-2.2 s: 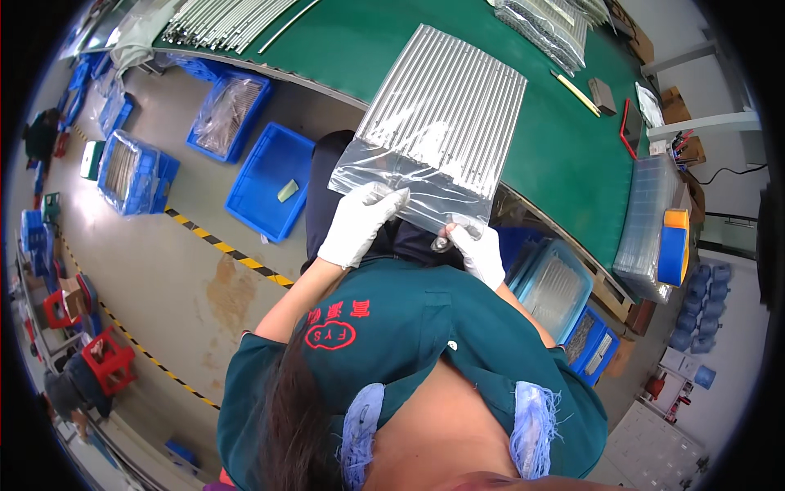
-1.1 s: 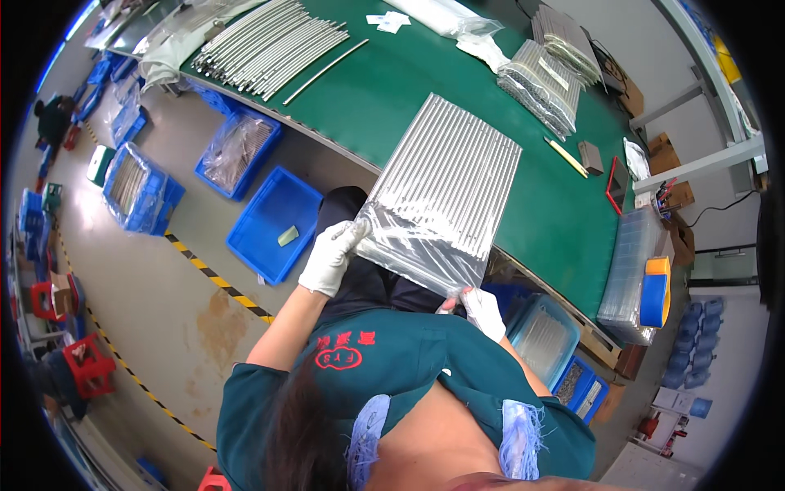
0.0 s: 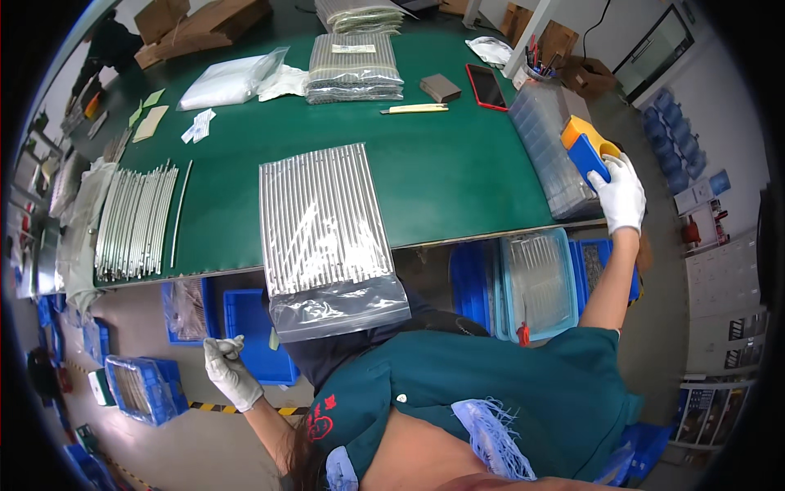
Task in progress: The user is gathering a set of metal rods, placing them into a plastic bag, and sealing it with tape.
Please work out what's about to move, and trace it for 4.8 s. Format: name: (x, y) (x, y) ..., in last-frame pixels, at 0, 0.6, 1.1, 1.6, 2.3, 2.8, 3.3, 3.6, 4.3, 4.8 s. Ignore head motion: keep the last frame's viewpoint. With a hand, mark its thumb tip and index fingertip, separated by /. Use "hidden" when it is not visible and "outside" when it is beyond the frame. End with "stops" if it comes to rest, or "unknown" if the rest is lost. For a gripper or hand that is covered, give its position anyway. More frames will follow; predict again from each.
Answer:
yellow and blue tape dispenser: (590, 153) (433, 276) (452, 275) (482, 224) (585, 149) (591, 155) stops
strip of clear tape: hidden hidden (334, 308) (265, 322) (278, 377) (353, 373) (367, 354) (299, 334) (349, 337) (351, 331)
left hand: (203, 345)/(229, 352) (382, 294)/(377, 276) (252, 282)/(255, 283) (241, 285)/(236, 285) (177, 390)/(165, 384) (327, 360)/(349, 341) (303, 297)/(285, 300) (197, 298)/(207, 304) (263, 322)/(275, 333) (223, 335)/(223, 326)
right hand: (593, 175)/(605, 160) (479, 317)/(477, 276) (498, 300)/(475, 267) (496, 260)/(511, 233) (591, 154)/(610, 135) (362, 386)/(302, 331) (316, 334)/(318, 322) (406, 362)/(396, 349) (437, 305)/(435, 308) (445, 295)/(444, 303)

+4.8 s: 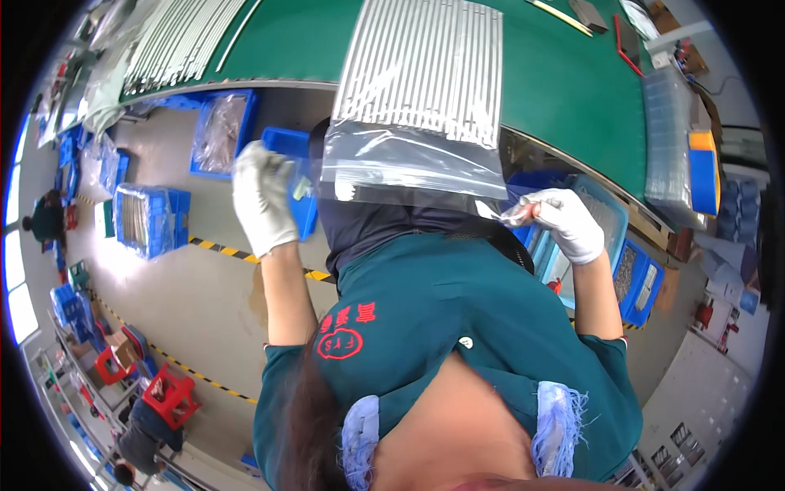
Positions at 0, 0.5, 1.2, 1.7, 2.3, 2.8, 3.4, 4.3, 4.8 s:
clear plastic bag of metal rods: (420, 92) (420, 92) (423, 73) (422, 70) (429, 62) (427, 85) (423, 90) (417, 94) (426, 95)
strip of clear tape: (411, 199) (447, 210) (416, 152) (418, 124) (424, 108) (426, 139) (418, 140) (411, 141) (423, 144)
left hand: (254, 157)/(257, 147) (413, 189)/(424, 174) (323, 152)/(320, 140) (310, 81)/(289, 83) (378, 94)/(389, 98) (350, 120)/(360, 115) (418, 175)/(425, 147) (370, 159)/(404, 173) (364, 130)/(382, 137)
right hand: (530, 207)/(519, 216) (591, 236)/(567, 219) (507, 170)/(511, 157) (540, 112)/(551, 93) (484, 122)/(452, 121) (486, 163)/(460, 157) (484, 169)/(448, 157) (452, 139)/(416, 137) (391, 177)/(378, 152)

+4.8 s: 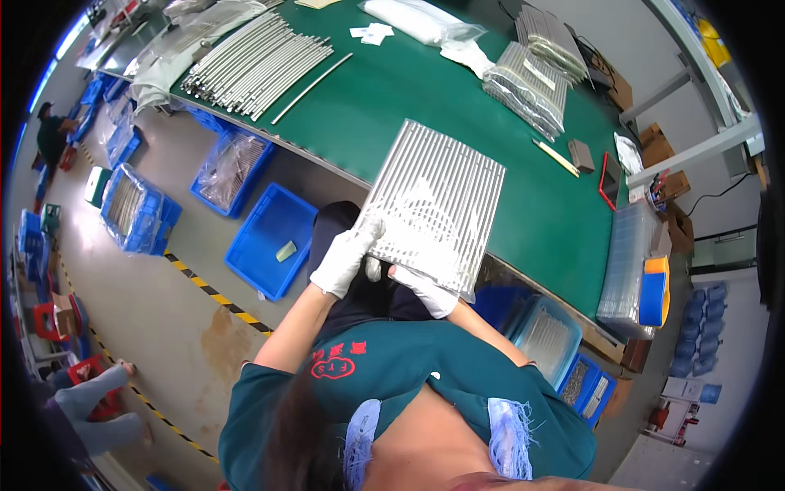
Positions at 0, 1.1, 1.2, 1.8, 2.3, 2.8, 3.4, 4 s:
clear plastic bag of metal rods: (433, 209) (455, 203) (455, 203) (458, 203) (459, 204) (454, 202) (457, 202) (446, 188)
white paper label: (375, 33) (377, 36) (377, 36) (379, 36) (389, 35) (381, 35) (423, 29) (454, 168)
left hand: (376, 224)/(387, 233) (421, 242)/(428, 238) (421, 244)/(428, 239) (424, 240)/(429, 241) (424, 240)/(428, 243) (422, 237)/(424, 239) (415, 236)/(419, 233) (420, 235)/(422, 207)
right hand: (387, 270)/(382, 246) (378, 45)/(385, 38) (378, 44)/(385, 40) (380, 42)/(393, 41) (388, 38)/(403, 38) (376, 37)/(394, 38) (444, 26)/(452, 21) (444, 171)/(457, 151)

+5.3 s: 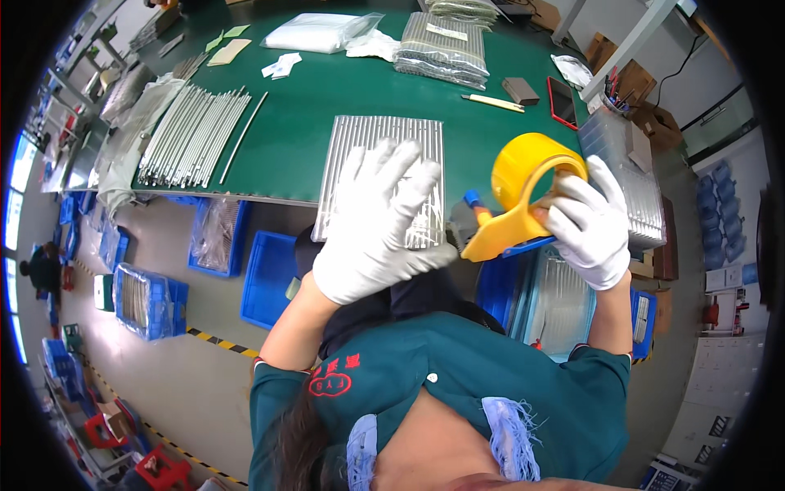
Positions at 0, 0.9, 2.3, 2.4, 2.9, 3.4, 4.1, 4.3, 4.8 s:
yellow and blue tape dispenser: (525, 199) (499, 265) (650, 203) stops
white paper label: hidden (388, 164) (388, 164) (388, 164) (388, 164) (388, 164) (377, 165) (374, 168) (368, 173)
strip of clear tape: hidden (385, 258) (441, 282) (425, 280) (377, 184) (393, 164) (371, 168) (368, 171) (360, 173)
left hand: (440, 250)/(440, 164) (335, 217)/(351, 237) (416, 274)/(409, 264) (402, 268)/(393, 258) (348, 171)/(336, 163) (363, 149)/(333, 108) (380, 152)/(360, 102) (374, 154)/(357, 102) (367, 156)/(357, 105)
right hand: (553, 220)/(551, 213) (531, 305)/(517, 267) (640, 195)/(654, 205) (640, 196)/(659, 202) (413, 211)/(407, 196) (430, 167)/(430, 155) (359, 144)/(346, 141) (352, 150)/(344, 149) (360, 173)/(350, 171)

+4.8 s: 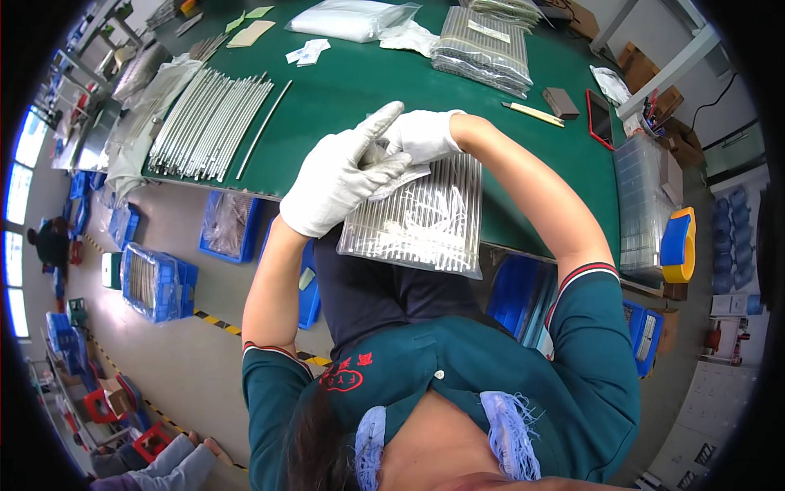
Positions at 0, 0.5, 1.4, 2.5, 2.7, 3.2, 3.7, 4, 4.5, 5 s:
clear plastic bag of metal rods: (417, 196) (417, 196) (417, 196) (417, 196) (417, 196) (417, 196) (417, 196) (417, 196) (421, 218) (440, 230)
white paper label: (400, 179) (396, 185) (397, 197) (422, 186) (425, 185) (424, 184) (424, 184) (424, 184) (427, 212) (447, 224)
strip of clear tape: (395, 184) (397, 208) (402, 259) (424, 188) (427, 186) (428, 187) (425, 184) (425, 184) (426, 211) (444, 225)
left hand: (403, 166)/(397, 108) (512, 381)/(591, 370) (370, 228)/(357, 155) (397, 166)/(389, 134) (401, 166)/(396, 136) (396, 165)/(378, 135) (343, 156)/(322, 124) (321, 212)/(344, 221) (383, 249)/(393, 243) (394, 259)/(401, 238)
right hand: (390, 178)/(379, 173) (399, 196)/(376, 177) (451, 277)/(447, 279) (460, 188)/(447, 149) (464, 189)/(449, 152) (475, 192)/(475, 150) (476, 244)/(477, 203) (497, 267)/(470, 270) (460, 269)/(438, 256) (475, 259)/(459, 235)

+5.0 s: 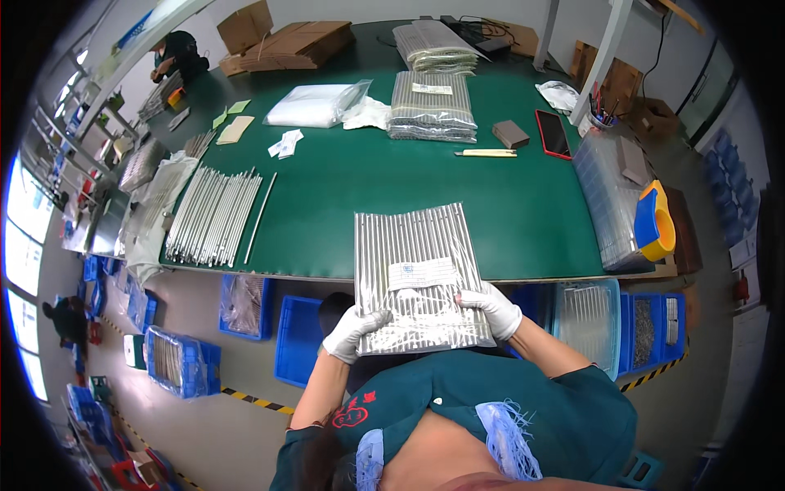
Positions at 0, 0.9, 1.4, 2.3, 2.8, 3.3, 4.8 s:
clear plastic bag of metal rods: (418, 280) (428, 93) stops
white paper label: (421, 274) (430, 86) stops
strip of clear tape: (421, 275) (430, 87) hidden hidden hidden hidden hidden
bunch of loose metal rods: (231, 218) (231, 218) (231, 218) (231, 218) (240, 216) (294, 222) (417, 251)
left hand: (386, 313)/(391, 295) (373, 101)/(379, 104) (317, 314)/(325, 306) (293, 272)/(276, 256) (236, 193)/(223, 208) (332, 207)/(291, 200) (390, 240)/(367, 230)
right hand: (455, 298)/(440, 281) (451, 93)/(448, 96) (488, 78)/(489, 72) (480, 175)/(479, 161) (391, 226)/(380, 200) (349, 219)/(337, 188) (421, 261)/(398, 228)

